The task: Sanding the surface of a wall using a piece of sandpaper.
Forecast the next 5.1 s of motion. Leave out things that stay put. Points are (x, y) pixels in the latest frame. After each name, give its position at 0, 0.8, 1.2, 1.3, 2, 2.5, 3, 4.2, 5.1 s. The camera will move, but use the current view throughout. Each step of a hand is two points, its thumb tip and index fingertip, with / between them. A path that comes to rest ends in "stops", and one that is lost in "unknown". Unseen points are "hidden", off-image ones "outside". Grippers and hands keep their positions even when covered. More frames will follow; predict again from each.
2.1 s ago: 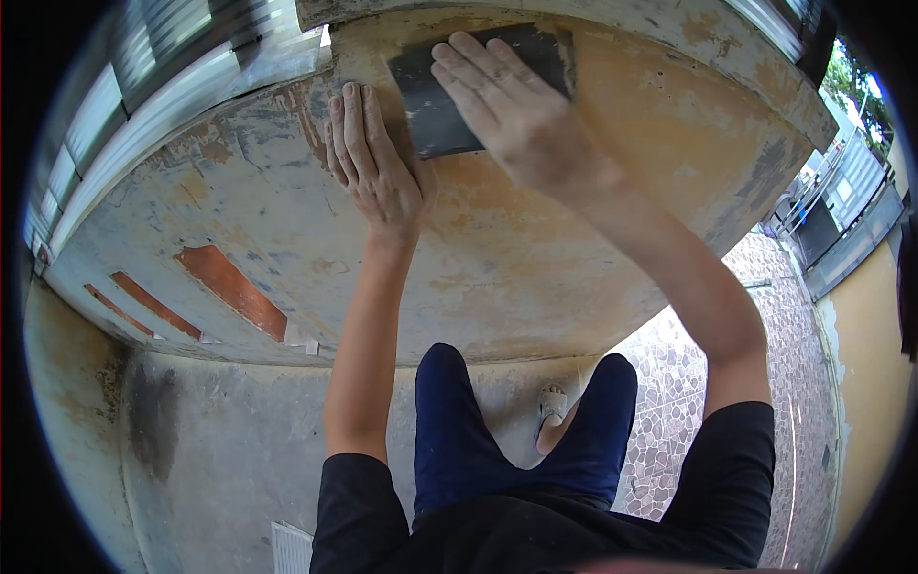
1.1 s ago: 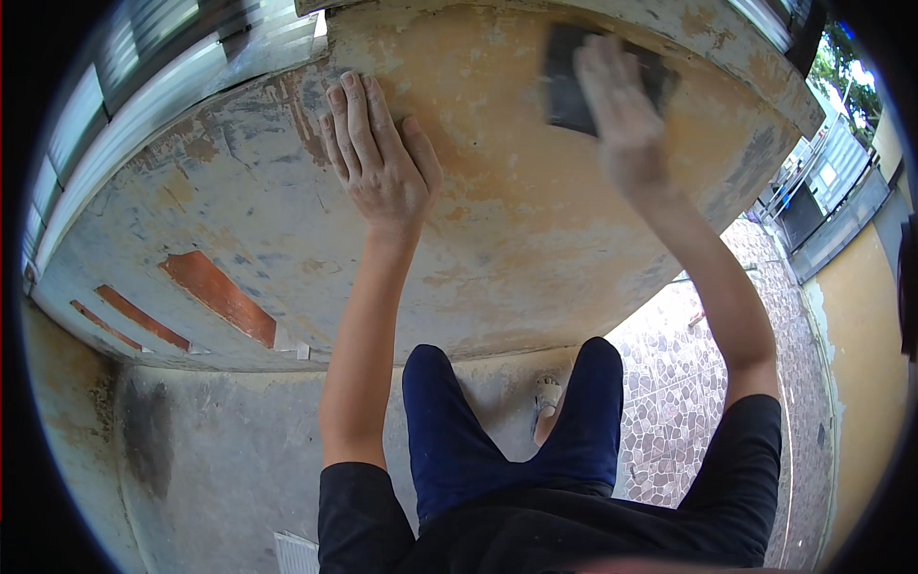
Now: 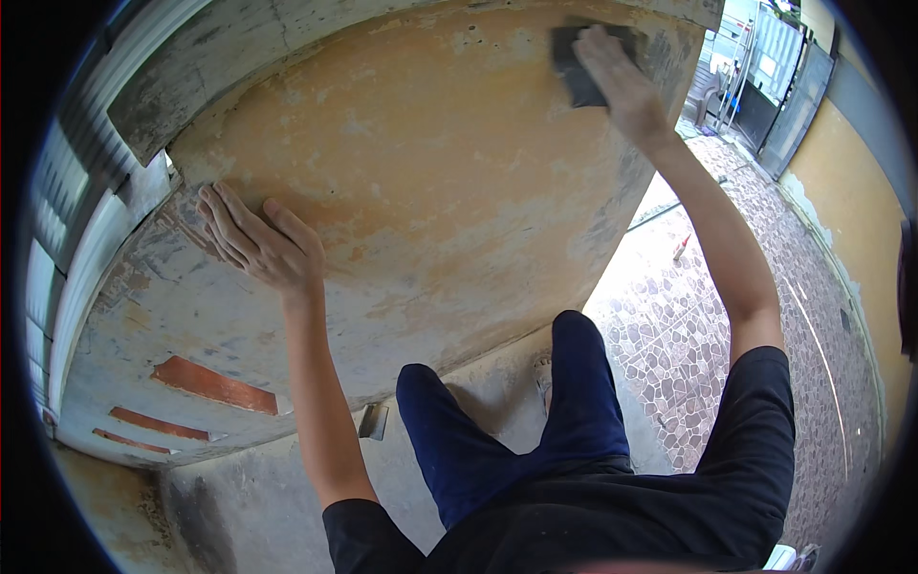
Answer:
dark folded sandpaper: (597, 65) (600, 62) (635, 61) (660, 63) (651, 61) (663, 69) (620, 75) (562, 125) (579, 140)
right hand: (595, 80)/(574, 46) (600, 84)/(586, 41) (628, 79)/(620, 45) (650, 85)/(653, 47) (629, 89)/(643, 47) (648, 84)/(659, 55) (603, 94)/(605, 60) (547, 156)/(554, 113) (566, 171)/(563, 133)

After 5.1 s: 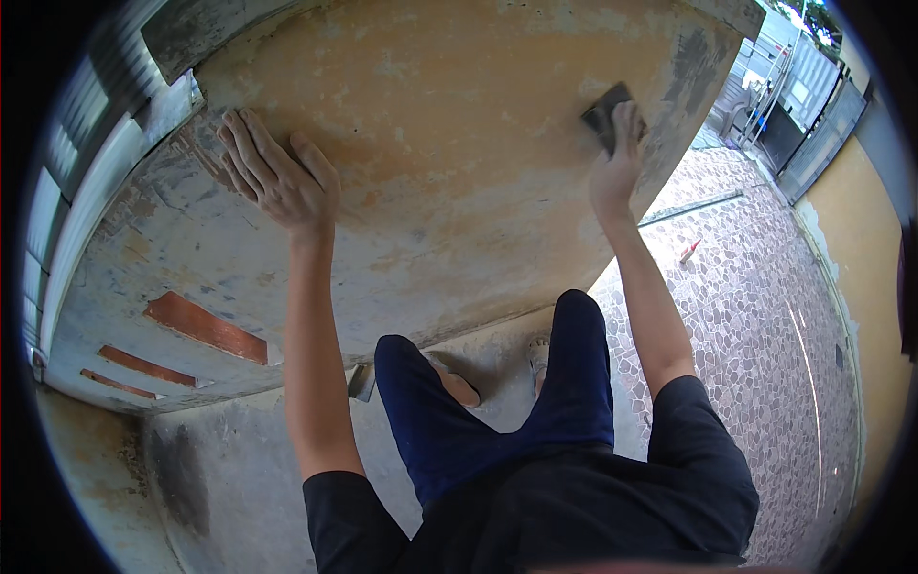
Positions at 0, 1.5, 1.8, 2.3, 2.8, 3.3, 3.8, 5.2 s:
dark folded sandpaper: (612, 119) (388, 194) (525, 169) (415, 227) (492, 310) (494, 295) (470, 290) (456, 176)
right hand: (595, 149)/(598, 110) (403, 203)/(371, 176) (512, 182)/(492, 155) (428, 242)/(394, 217) (497, 297)/(492, 294) (510, 277)/(496, 270) (481, 281)/(469, 267) (456, 186)/(428, 160)

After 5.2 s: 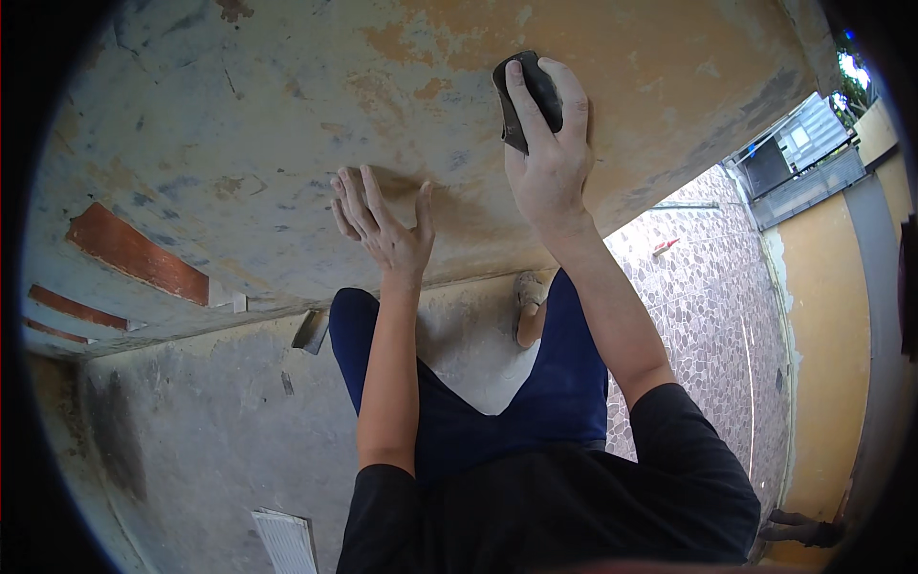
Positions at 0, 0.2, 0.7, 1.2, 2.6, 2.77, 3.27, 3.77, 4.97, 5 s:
dark folded sandpaper: (528, 102) (533, 112) (537, 117) (524, 90) (556, 124) (514, 85) (499, 74) (512, 68) (579, 143) (580, 143)
left hand: (426, 185)/(361, 168) (427, 185)/(361, 168) (449, 183)/(367, 164) stops
right hand: (516, 114)/(505, 70) (525, 129)/(512, 80) (520, 134)/(508, 79) (512, 111)/(499, 61) (549, 125)/(529, 88) (521, 99)/(497, 58) (509, 90)/(482, 50) (517, 81)/(489, 37) (556, 143)/(544, 108) (555, 144)/(544, 108)

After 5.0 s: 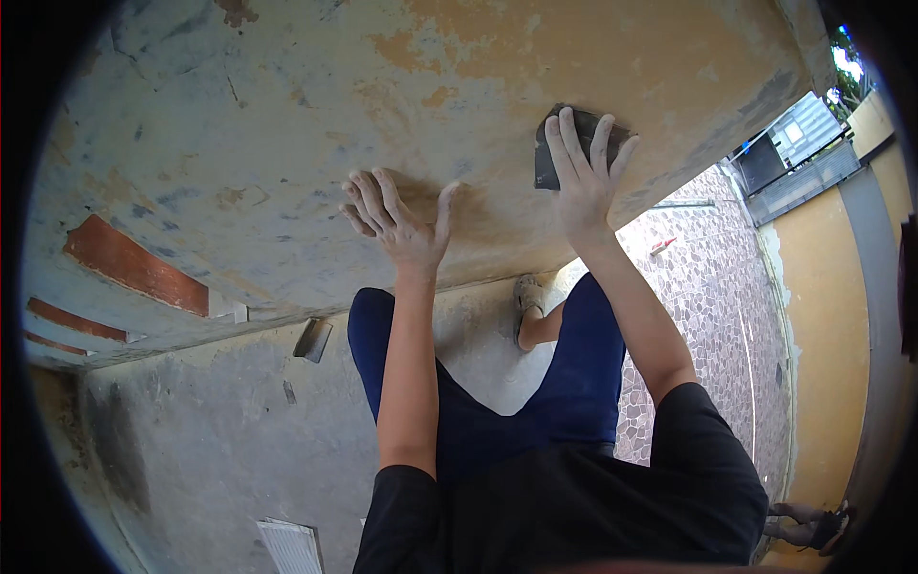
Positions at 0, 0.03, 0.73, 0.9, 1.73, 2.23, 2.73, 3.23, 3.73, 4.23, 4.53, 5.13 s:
dark folded sandpaper: (579, 148) (580, 148) (544, 76) (541, 123) (604, 138) (599, 139) (577, 131) (495, 134) (479, 284) (471, 282) (468, 278) (470, 270)
right hand: (556, 147)/(545, 113) (555, 148)/(545, 113) (520, 103)/(506, 44) (518, 142)/(504, 91) (566, 145)/(571, 108) (555, 150)/(553, 110) (544, 145)/(533, 104) (466, 165)/(442, 115) (488, 255)/(488, 246) (469, 271)/(465, 262) (478, 269)/(469, 254) (494, 249)/(474, 242)

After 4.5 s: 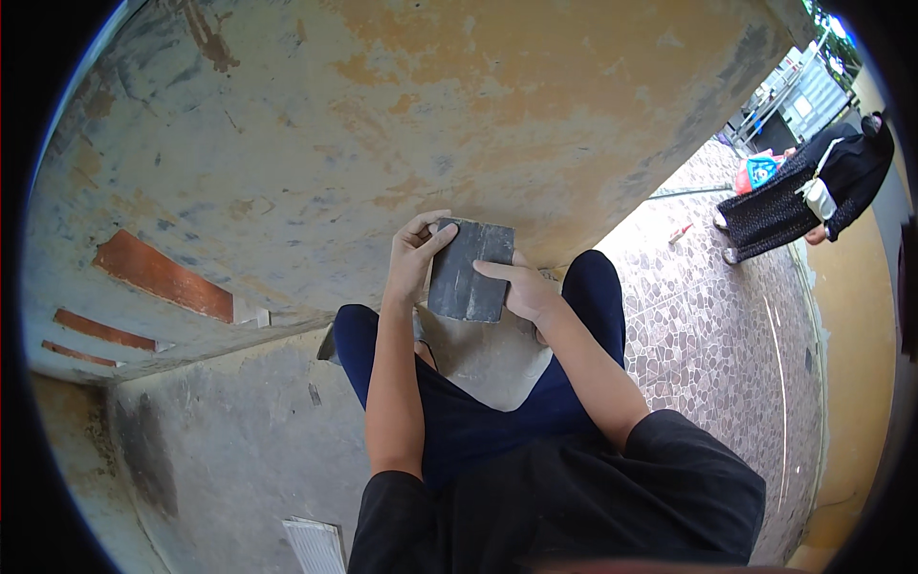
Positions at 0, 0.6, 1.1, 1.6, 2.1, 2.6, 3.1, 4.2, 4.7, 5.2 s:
dark folded sandpaper: (470, 270) (473, 263) (474, 267) (538, 78) (505, 80) (484, 56) (468, 35) (524, 81) (511, 81) (525, 151)
left hand: (452, 227)/(449, 214) (454, 224)/(450, 214) (465, 227)/(462, 218) (400, 206)/(328, 203) (399, 200)/(305, 204) unknown
right hand: (478, 261)/(470, 247) (495, 241)/(477, 236) (483, 249)/(471, 235) (526, 87)/(533, 42) (433, 111)/(423, 72) (420, 102)/(408, 63) (410, 94)/(393, 53) (466, 117)/(454, 72) (456, 113)/(443, 69) (487, 176)/(479, 137)

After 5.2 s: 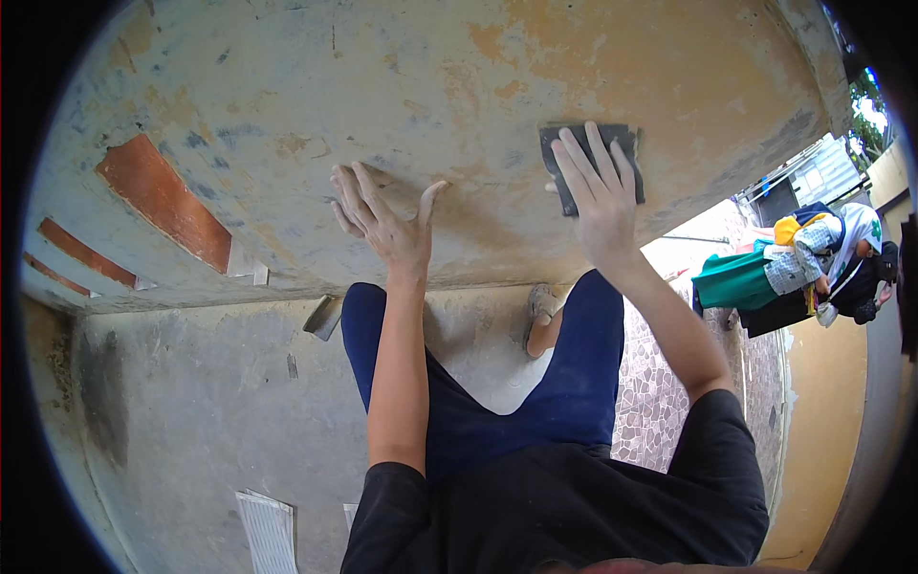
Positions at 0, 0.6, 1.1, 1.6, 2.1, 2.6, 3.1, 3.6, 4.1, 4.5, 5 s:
dark folded sandpaper: (592, 168) (523, 245) (516, 265) (518, 269) (518, 261) (505, 258) (667, 215) (612, 203) (637, 190) (619, 194) (563, 199)
left hand: (446, 186)/(362, 165) (510, 224)/(501, 219) (506, 232)/(505, 229) (506, 235)/(504, 229) (505, 227)/(501, 226) (491, 230)/(485, 228) (481, 206)/(468, 184) (484, 199)/(440, 157) stops
right hand: (549, 182)/(555, 144) (524, 237)/(522, 226) (517, 266)/(519, 245) (520, 265)/(519, 247) (535, 246)/(530, 240) (503, 249)/(500, 240) (659, 214)/(680, 197) (593, 199)/(618, 177) (603, 190)/(630, 167) (587, 193)/(611, 168) (545, 199)/(562, 172)

